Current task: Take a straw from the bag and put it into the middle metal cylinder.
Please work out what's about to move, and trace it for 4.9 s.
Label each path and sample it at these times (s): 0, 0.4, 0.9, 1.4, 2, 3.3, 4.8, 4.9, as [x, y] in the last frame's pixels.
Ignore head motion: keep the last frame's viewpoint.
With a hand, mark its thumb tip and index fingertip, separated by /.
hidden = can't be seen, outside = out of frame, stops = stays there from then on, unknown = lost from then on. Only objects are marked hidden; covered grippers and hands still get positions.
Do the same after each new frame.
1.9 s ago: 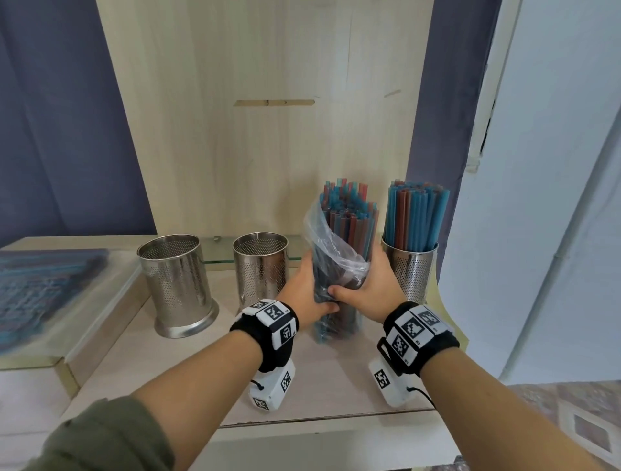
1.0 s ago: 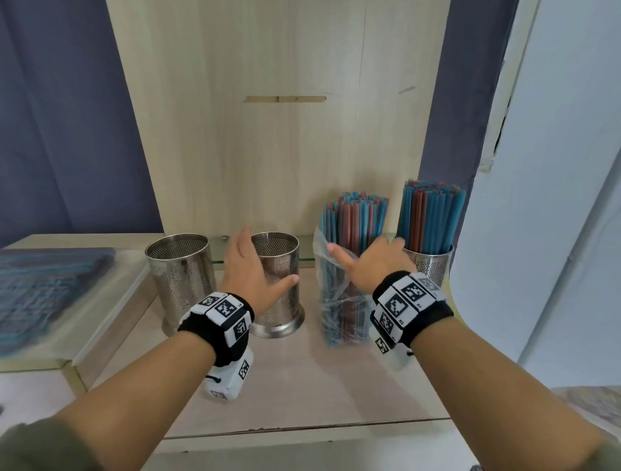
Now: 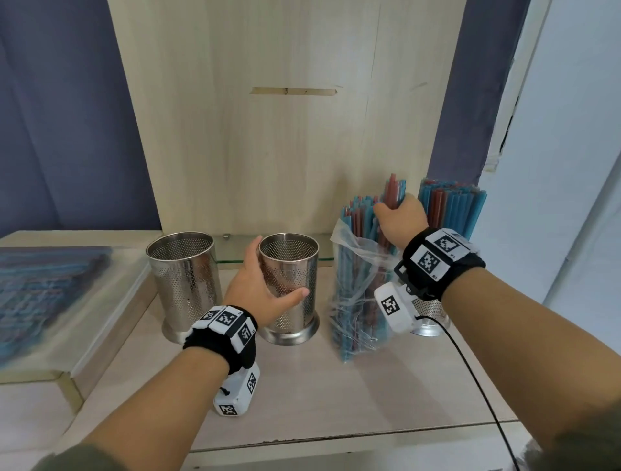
small bunch of red and blue straws: [386, 243] [401, 194] [333, 114] [296, 247] [298, 245] [298, 245] hidden hidden
bunch of blue and green straws: hidden hidden hidden hidden hidden [380, 235] [297, 237] [296, 238]
left hand: [306, 292]/[259, 236] [306, 294]/[264, 231] [309, 300]/[272, 237] stops
right hand: [377, 203]/[383, 209] [395, 157]/[398, 151] [333, 55]/[335, 52] [274, 204]/[311, 182] [368, 231]/[387, 231] [366, 207]/[368, 213] [279, 208]/[298, 169] [277, 210]/[303, 155]

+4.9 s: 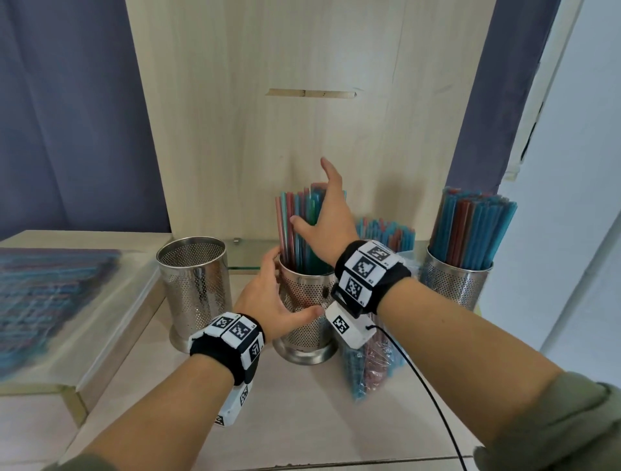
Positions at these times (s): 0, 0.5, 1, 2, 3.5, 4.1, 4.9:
clear plastic bag of straws: [377, 315] [372, 310] [374, 325] [296, 347] [324, 300] [364, 317] [364, 317]
perforated metal cylinder: [307, 308] [313, 303] [341, 311] [341, 311] [379, 309] [383, 306] [387, 305]
left hand: [325, 310]/[285, 243] [321, 300]/[287, 241] [311, 295]/[249, 240] [293, 309]/[229, 245] [268, 245]/[258, 233] [307, 240]/[269, 252] [286, 206]/[287, 217]
right hand: [293, 217]/[321, 160] [359, 253]/[401, 226] [357, 294]/[386, 299] [349, 282]/[334, 260] [348, 290]/[390, 246] stops

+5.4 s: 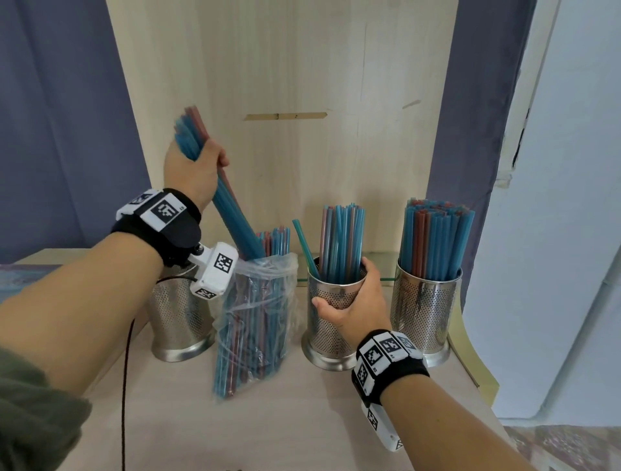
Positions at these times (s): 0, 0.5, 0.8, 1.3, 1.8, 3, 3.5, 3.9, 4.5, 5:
bunch of mostly blue straws: [223, 194] [225, 168] [274, 199] [315, 240] [330, 248] [324, 257] hidden hidden hidden hidden
left hand: [212, 141]/[220, 150] [215, 96]/[204, 103] [260, 146]/[248, 143] [322, 196]/[315, 199] [347, 233]/[326, 199] [328, 231]/[291, 203] [273, 213]/[250, 211] [286, 262]/[229, 260] [282, 260]/[266, 266] [265, 248]/[256, 253]

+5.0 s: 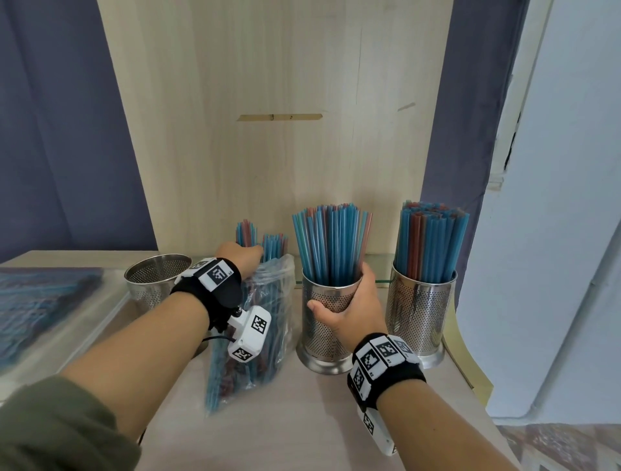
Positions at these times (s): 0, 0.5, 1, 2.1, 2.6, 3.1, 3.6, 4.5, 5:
bunch of red and blue straws: [248, 282] [228, 226] [221, 147] [321, 256] [321, 259] hidden hidden hidden hidden
uneven bunch of blue and red straws: hidden hidden hidden hidden hidden hidden hidden [245, 291] [234, 246]
left hand: [260, 250]/[250, 255] [234, 184]/[241, 190] [197, 69]/[200, 95] [342, 235]/[309, 183] [323, 218]/[310, 181] [248, 258]/[238, 275] [282, 281]/[246, 279] [258, 264]/[250, 271] [248, 225]/[243, 223]

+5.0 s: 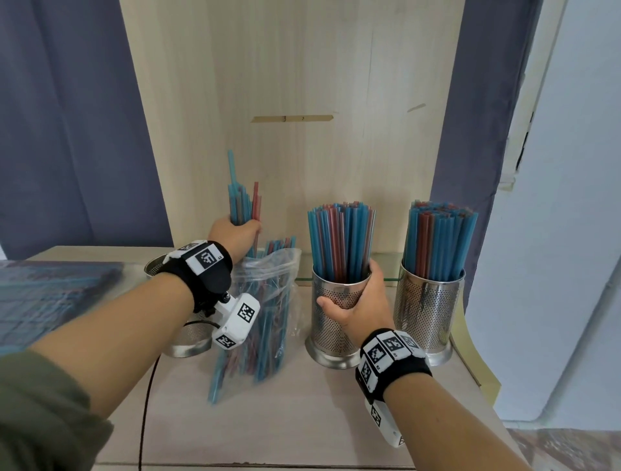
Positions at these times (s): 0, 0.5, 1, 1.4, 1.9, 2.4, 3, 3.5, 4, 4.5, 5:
uneven bunch of blue and red straws: [247, 243] [235, 195] [234, 149] [291, 173] [321, 235] [327, 240] [333, 248] [335, 253] [340, 260] [331, 262] hidden
left hand: [260, 223]/[256, 221] [245, 156]/[238, 160] [246, 87]/[234, 103] [294, 117]/[287, 135] [337, 202]/[330, 210] [353, 225]/[302, 158] [353, 237]/[333, 175] [357, 241]/[350, 188] [363, 260]/[362, 207] [299, 227]/[280, 198] [281, 281]/[245, 272]

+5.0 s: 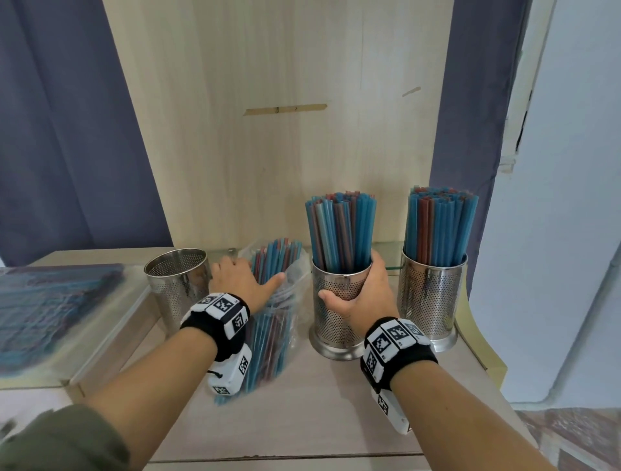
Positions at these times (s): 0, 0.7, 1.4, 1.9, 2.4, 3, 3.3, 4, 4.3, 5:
thin bunch of blue and red straws: hidden hidden hidden [258, 269] [270, 287] [244, 243] [233, 226] [209, 157] [238, 193] [262, 222]
left hand: [282, 275]/[246, 268] [301, 269]/[268, 265] [288, 267]/[263, 274] [273, 239]/[260, 255] [289, 261]/[260, 270] [252, 214]/[243, 222] [229, 182]/[234, 190] [198, 105]/[208, 132] [246, 137]/[244, 154] [276, 194]/[272, 209]

